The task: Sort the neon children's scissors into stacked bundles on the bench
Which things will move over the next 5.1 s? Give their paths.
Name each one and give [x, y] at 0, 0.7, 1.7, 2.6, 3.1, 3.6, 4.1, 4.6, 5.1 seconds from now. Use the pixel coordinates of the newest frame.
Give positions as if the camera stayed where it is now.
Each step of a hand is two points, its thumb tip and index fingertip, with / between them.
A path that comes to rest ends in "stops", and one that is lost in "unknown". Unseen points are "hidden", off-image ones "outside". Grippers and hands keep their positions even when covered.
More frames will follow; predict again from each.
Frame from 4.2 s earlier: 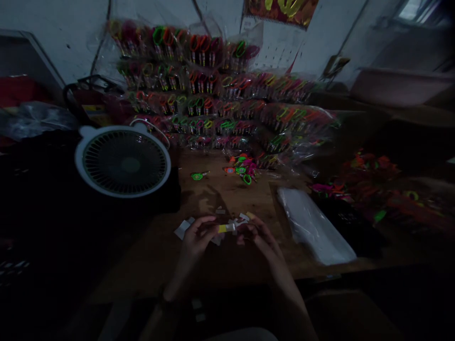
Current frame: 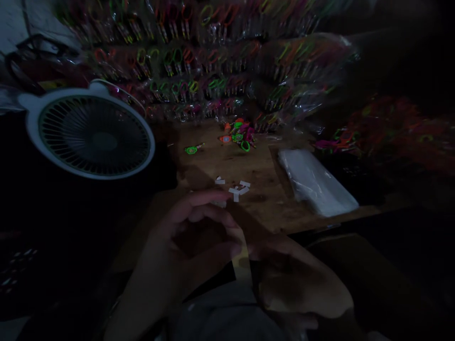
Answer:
tan adhesive bandage: [241, 254] [247, 258] [242, 250] [246, 254] [249, 244] [253, 259] [247, 256] [242, 254] [238, 252]
left hand: [237, 241]/[231, 198] [239, 257]/[238, 205] [239, 257]/[237, 203] [250, 257]/[242, 204] [256, 253]/[243, 197] [235, 250]/[250, 218] [250, 293]/[256, 250] [241, 277]/[250, 242] [216, 232]/[221, 228]
right hand: [253, 295]/[229, 250] [243, 304]/[220, 281] [238, 271]/[239, 301] [260, 256]/[277, 298] [248, 264]/[247, 283] [254, 285]/[230, 290] [250, 274]/[238, 289] unknown

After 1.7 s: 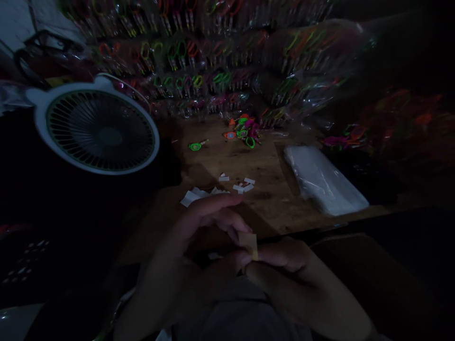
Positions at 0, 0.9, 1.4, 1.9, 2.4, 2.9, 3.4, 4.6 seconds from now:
tan adhesive bandage: [249, 247] [253, 252] [256, 241] [260, 257] [254, 254] [248, 251] [244, 249] hidden
left hand: [246, 254]/[245, 199] [257, 255]/[250, 201] [264, 251]/[251, 193] [242, 248]/[257, 215] [256, 291]/[263, 248] [247, 274]/[257, 240] [222, 229]/[226, 224] [244, 267]/[246, 247]
right hand: [244, 268]/[245, 298] [267, 254]/[285, 297] [254, 262]/[254, 281] [261, 284]/[236, 287] [256, 272]/[244, 286] unknown

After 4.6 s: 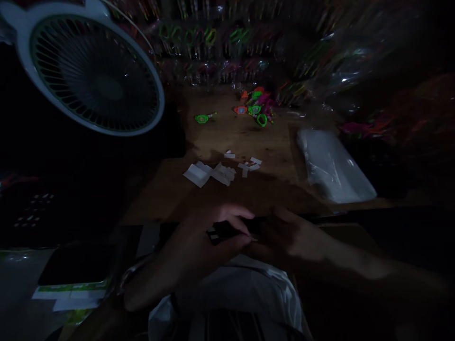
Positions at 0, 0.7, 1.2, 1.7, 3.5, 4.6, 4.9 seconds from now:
torn paper bandage wrapper: [223, 173] [223, 173] [223, 173] [223, 173] [223, 173] [223, 173] [207, 162]
left hand: [247, 235]/[251, 217] [246, 239]/[260, 230] [254, 254]/[255, 228] [210, 205]/[206, 181] [237, 181]/[250, 178] [225, 172]/[216, 160] [207, 166]/[210, 157]
right hand: [255, 241]/[239, 238] [256, 234]/[253, 234] [259, 234]/[236, 225] [243, 211]/[234, 200] unknown

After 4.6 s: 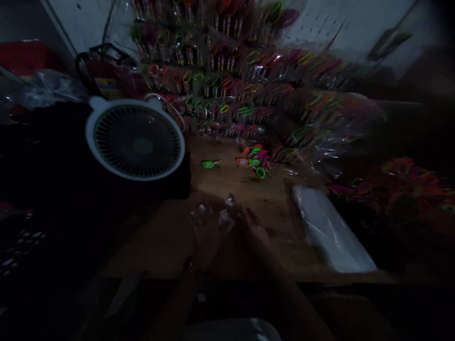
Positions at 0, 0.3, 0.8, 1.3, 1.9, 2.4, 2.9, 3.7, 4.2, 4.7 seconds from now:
flat white bandage packet: [200, 212] [203, 217] [211, 227] [223, 237] [214, 235] [222, 236] [222, 235] [210, 214] [222, 214] [210, 210]
torn paper bandage wrapper: [225, 220] [212, 212] [206, 209] [222, 213] [220, 205] [231, 211] [233, 205] [237, 187] stops
white bandage backing scraps: hidden hidden [240, 220] [240, 210] [241, 199] [235, 207] [236, 206] [245, 191] stops
left hand: [226, 221]/[219, 206] [211, 216]/[215, 205] [208, 210]/[208, 202] [223, 205]/[227, 205] [221, 216]/[219, 211] [222, 216]/[220, 204] [227, 218]/[222, 209] [212, 205]/[216, 202] [223, 205]/[224, 202] [210, 203]/[212, 201]
right hand: [243, 223]/[241, 206] [249, 231]/[242, 214] [244, 214]/[242, 210] [225, 215]/[225, 202] [247, 204]/[248, 194] [230, 216]/[232, 204] [233, 213]/[231, 203] [239, 211]/[239, 194] [233, 216]/[232, 209] [238, 205]/[237, 196]

